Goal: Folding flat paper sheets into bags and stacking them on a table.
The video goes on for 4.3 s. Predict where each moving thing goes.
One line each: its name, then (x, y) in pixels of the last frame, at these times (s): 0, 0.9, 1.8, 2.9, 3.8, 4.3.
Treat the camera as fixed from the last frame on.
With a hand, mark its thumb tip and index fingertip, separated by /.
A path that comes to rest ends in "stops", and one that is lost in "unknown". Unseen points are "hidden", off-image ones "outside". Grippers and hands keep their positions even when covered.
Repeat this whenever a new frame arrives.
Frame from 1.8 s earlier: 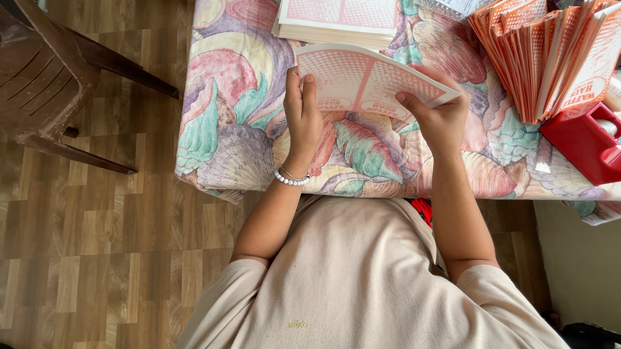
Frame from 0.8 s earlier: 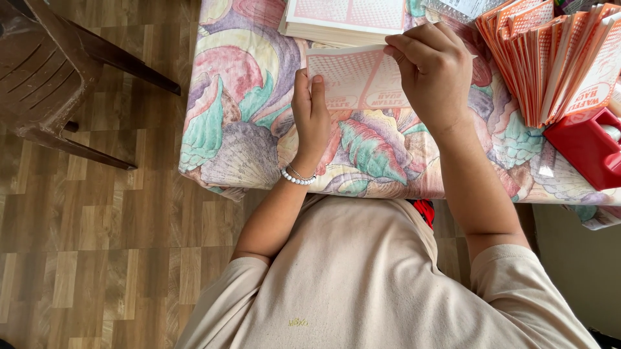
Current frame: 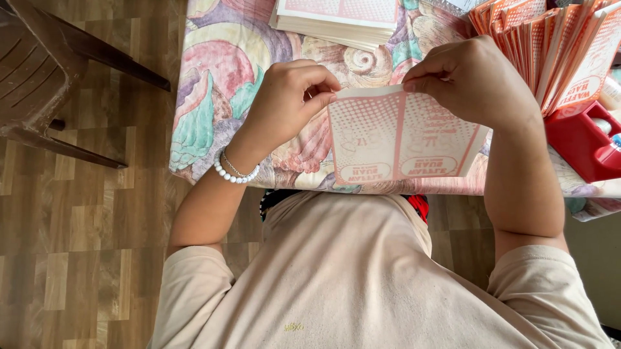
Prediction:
white paper sheet with red print: (402, 134) (376, 132) stops
left hand: (336, 97)/(338, 93) (328, 91)/(331, 90) (328, 89)/(319, 102) (328, 114)/(342, 96) (332, 114)/(353, 89) (339, 105)/(351, 92)
right hand: (409, 83)/(407, 79) (386, 86)/(371, 84) (377, 95)/(353, 91) (367, 95)/(355, 91) (386, 93)/(375, 86) (384, 92)/(379, 90)

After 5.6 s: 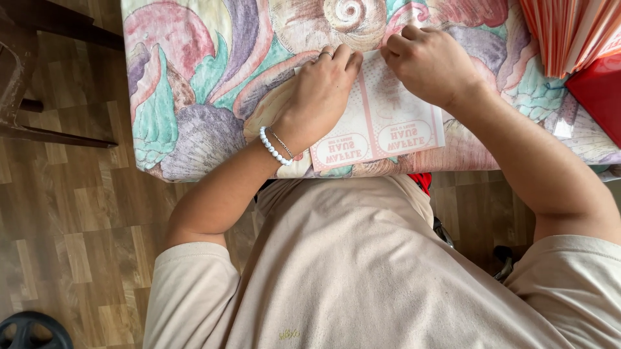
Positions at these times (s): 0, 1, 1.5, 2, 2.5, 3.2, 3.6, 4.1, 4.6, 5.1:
white paper sheet with red print: (367, 108) (367, 106) (368, 105) (368, 105) (361, 108) (409, 57) (372, 66) (382, 101) (385, 90) (379, 130)
left hand: (340, 73)/(355, 57) (360, 79)/(370, 47) (361, 75)/(381, 45) (359, 74)/(380, 46) (367, 40)/(380, 42) (333, 39)/(328, 43) (301, 64)/(313, 72) (302, 100)/(317, 118) (308, 98)/(328, 107) (318, 117)/(324, 134)
right hand: (402, 50)/(390, 52) (413, 42)/(426, 62) (415, 43)/(416, 56) (430, 47)/(421, 43) (502, 49)/(482, 19) (470, 115)/(526, 18) (407, 61)/(430, 39) (416, 90)/(446, 70) (407, 90)/(434, 78) (423, 94)/(524, 25)

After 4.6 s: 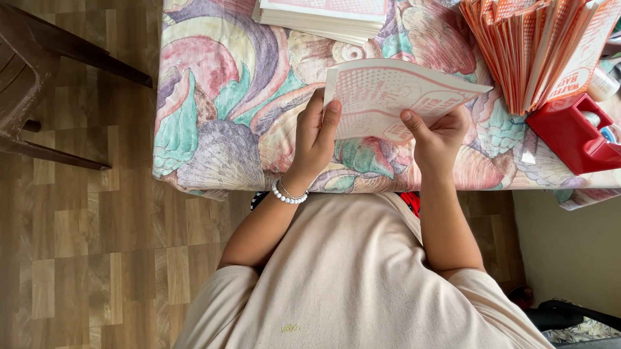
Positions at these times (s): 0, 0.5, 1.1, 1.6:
white paper sheet with red print: (390, 103) (389, 128) (371, 142) (362, 136)
left hand: (332, 100)/(346, 110) (340, 115)/(342, 132) (329, 108)/(331, 89) (310, 92)/(311, 86)
right hand: (405, 108)/(426, 99) (426, 94)/(496, 43) (338, 97)/(340, 93) (416, 106)/(423, 61)

